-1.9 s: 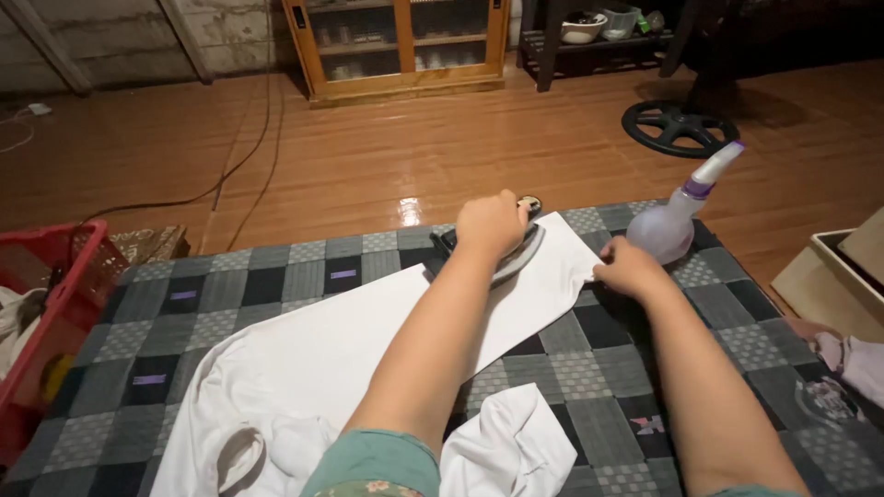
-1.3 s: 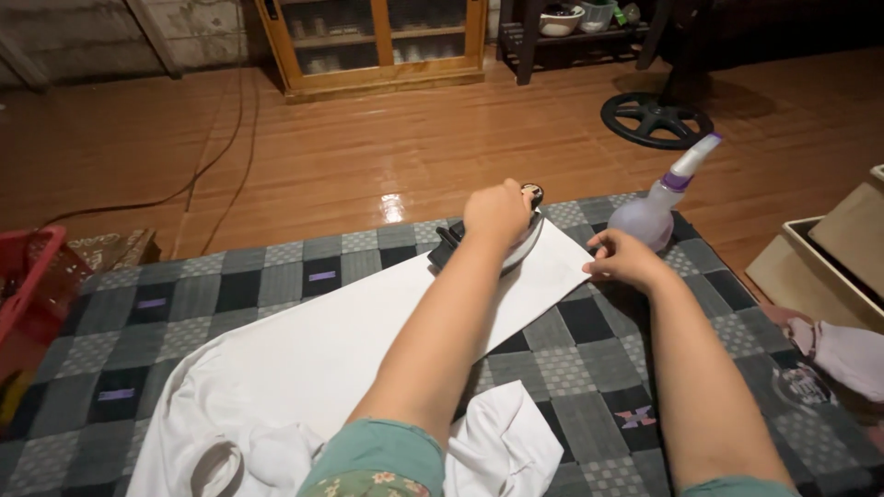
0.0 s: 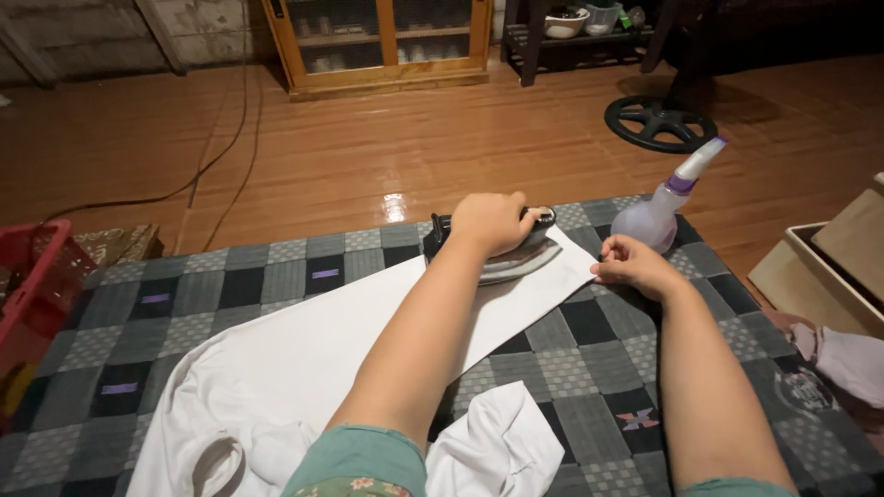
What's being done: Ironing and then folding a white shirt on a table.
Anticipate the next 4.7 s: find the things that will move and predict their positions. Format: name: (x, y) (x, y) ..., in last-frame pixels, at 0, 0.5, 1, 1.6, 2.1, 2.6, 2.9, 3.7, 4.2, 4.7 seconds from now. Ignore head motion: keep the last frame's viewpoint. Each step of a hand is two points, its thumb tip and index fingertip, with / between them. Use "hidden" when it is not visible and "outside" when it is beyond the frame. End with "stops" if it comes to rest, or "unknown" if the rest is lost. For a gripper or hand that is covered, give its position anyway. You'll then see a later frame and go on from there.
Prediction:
black clothes iron: (500, 251) (498, 245) (497, 249) (509, 242) (473, 270) (491, 292) (546, 264) (395, 378) (335, 332) (341, 390)
white long-sleeved shirt: (331, 370) (331, 369) (330, 364) (342, 366) (314, 358) (329, 351) stops
left hand: (536, 212)/(515, 213) (527, 196)/(504, 205) (531, 204)/(506, 206) (534, 193)/(511, 200) (498, 220)/(475, 224) (526, 256)/(499, 255) (585, 217)/(557, 218) (430, 347)/(402, 341) (360, 277)/(342, 291) (367, 363)/(344, 356)
right hand: (593, 268)/(603, 255) (592, 267)/(601, 254) (591, 270)/(600, 251) (593, 268)/(603, 250) (592, 264)/(601, 250) (602, 240)/(605, 233) (620, 210)/(627, 206) (515, 283)/(506, 250) (509, 286)/(503, 251) (524, 272)/(513, 248)

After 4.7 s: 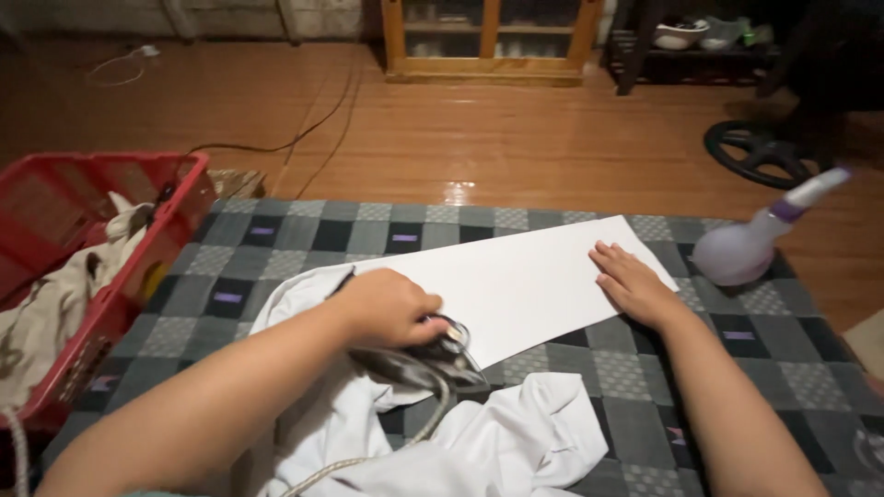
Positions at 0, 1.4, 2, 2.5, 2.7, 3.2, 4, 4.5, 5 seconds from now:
black clothes iron: (414, 351) (577, 225) (606, 250) (599, 243) (586, 233) (535, 278) (418, 247) (502, 243) (370, 249)
white long-sleeved shirt: (380, 393) (380, 393) (380, 393) (380, 393) (380, 393) (380, 393) (380, 393) (335, 347) (394, 338)
left hand: (443, 332)/(420, 321) (622, 181)/(592, 186) (657, 222)/(629, 217) (651, 209)/(621, 209) (632, 185)/(604, 195) (580, 250)/(544, 250) (444, 191)/(431, 203) (533, 191)/(515, 211) (378, 198)/(364, 214)
right hand: (600, 279)/(592, 252) (657, 258)/(658, 219) (728, 223)/(716, 200) (715, 224)/(713, 198) (700, 223)/(698, 197) (628, 246)/(625, 214) (603, 260)/(613, 229) (623, 252)/(652, 256) (637, 249)/(666, 251)

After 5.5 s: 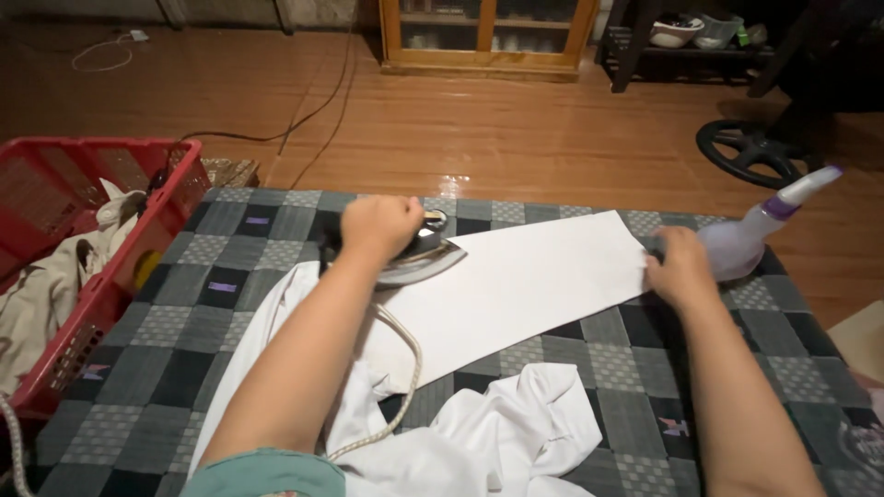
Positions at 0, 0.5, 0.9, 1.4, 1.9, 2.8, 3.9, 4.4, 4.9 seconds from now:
black clothes iron: (406, 254) (460, 290) (445, 348) (375, 291) (379, 246) (381, 248) (381, 244) (379, 244) (392, 259)
left hand: (415, 199)/(404, 215) (485, 244)/(472, 255) (480, 310)/(460, 320) (395, 255)/(380, 262) (397, 192)/(381, 211) (397, 193)/(382, 212) (397, 190)/(382, 209) (396, 190)/(381, 210) (411, 207)/(398, 217)
right hand: (647, 256)/(657, 232) (576, 277)/(579, 242) (576, 277)/(578, 243) (566, 283)/(565, 246) (469, 274)/(465, 268) (477, 251)/(478, 256) (472, 270)/(471, 266) (473, 285)/(471, 244) (585, 249)/(591, 223)

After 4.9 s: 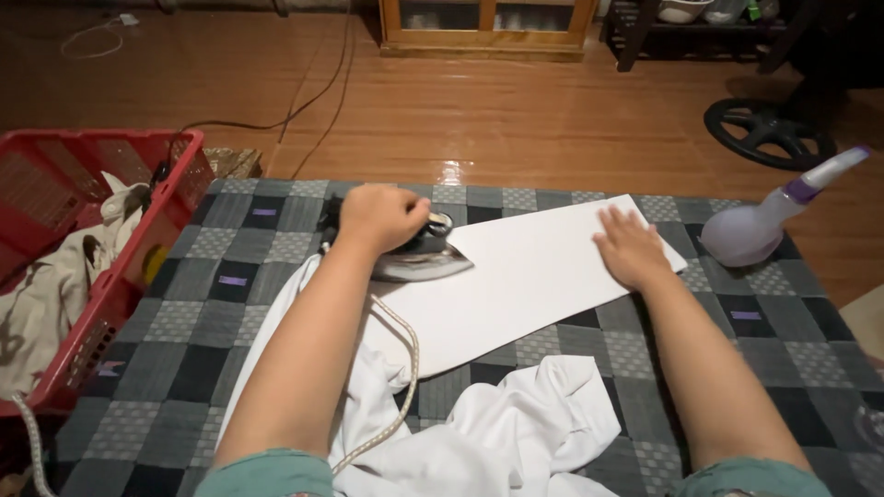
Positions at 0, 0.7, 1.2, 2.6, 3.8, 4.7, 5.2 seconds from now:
black clothes iron: (403, 251) (455, 341) (417, 369) (552, 239) (443, 257) (588, 261) (592, 280)
white long-sleeved shirt: (414, 351) (414, 351) (414, 351) (465, 336) (426, 348) (388, 377) (388, 377)
left hand: (422, 198)/(408, 209) (495, 310)/(476, 315) (454, 334)/(430, 334) (580, 197)/(546, 218) (462, 222)/(440, 219) (626, 229)/(591, 226) (636, 245)/(600, 249)
right hand: (596, 239)/(601, 212) (598, 241)/(607, 214) (599, 241)/(609, 214) (650, 265)/(658, 243) (658, 271)/(660, 239) (664, 244)/(660, 232) (670, 207)/(655, 200)

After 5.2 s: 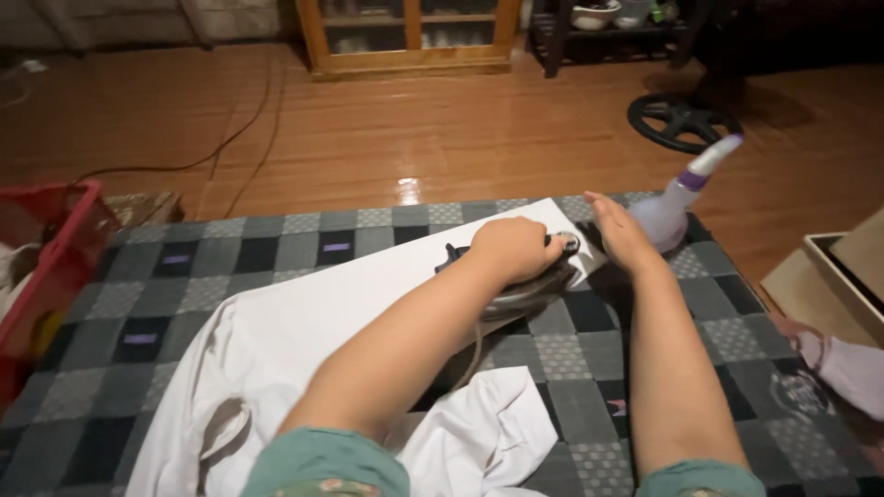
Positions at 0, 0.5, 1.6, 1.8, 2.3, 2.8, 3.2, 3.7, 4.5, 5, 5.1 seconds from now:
black clothes iron: (519, 282) (331, 307) (127, 242) (121, 243) (108, 238) stops
white long-sleeved shirt: (318, 348) (318, 348) (318, 348) (318, 348) (346, 384) (339, 395) (339, 384) (310, 431) (385, 342) (377, 376) (362, 382)
left hand: (565, 242)/(535, 249) (365, 271)/(336, 273) (37, 266)/(91, 255) (35, 278)/(66, 275) (250, 392)/(234, 392) (214, 380)/(217, 364) (310, 426)/(311, 421) (243, 398)/(254, 390) (391, 414)/(414, 377) (354, 491)/(370, 477) (343, 495)/(356, 467)
right hand: (599, 202)/(587, 196) (494, 290)/(489, 249) (498, 295)/(493, 251) (496, 293)/(491, 249) (490, 286)/(487, 244) (492, 291)/(487, 245) (466, 368)/(429, 318) (575, 243)/(556, 230) (569, 268)/(565, 227) (525, 255)/(537, 217) (500, 276)/(507, 236)

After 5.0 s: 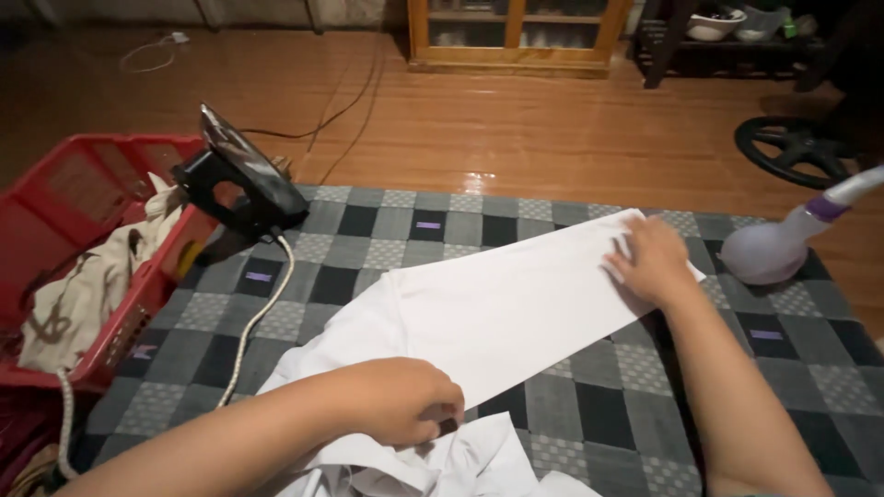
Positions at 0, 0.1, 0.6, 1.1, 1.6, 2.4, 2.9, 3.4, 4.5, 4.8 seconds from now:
white long-sleeved shirt: (449, 348) (444, 348) (421, 336) (422, 341) (422, 328) (415, 347) (410, 366) (410, 348) (415, 342) (417, 339)
left hand: (425, 447)/(439, 438) (414, 449)/(425, 426) (340, 313)/(343, 288) outside (385, 370)/(396, 345) (346, 376)/(383, 325) (362, 413)/(373, 400) (362, 270)/(360, 265) (374, 391)/(378, 379) (382, 387)/(380, 384)
right hand: (607, 256)/(627, 219) (578, 274)/(590, 235) (582, 263)/(595, 228) (582, 260)/(595, 227) (583, 259)/(595, 226) (584, 258)/(592, 228) (584, 266)/(587, 236) (393, 434)/(372, 370) (679, 263)/(684, 258) (688, 243)/(694, 241)

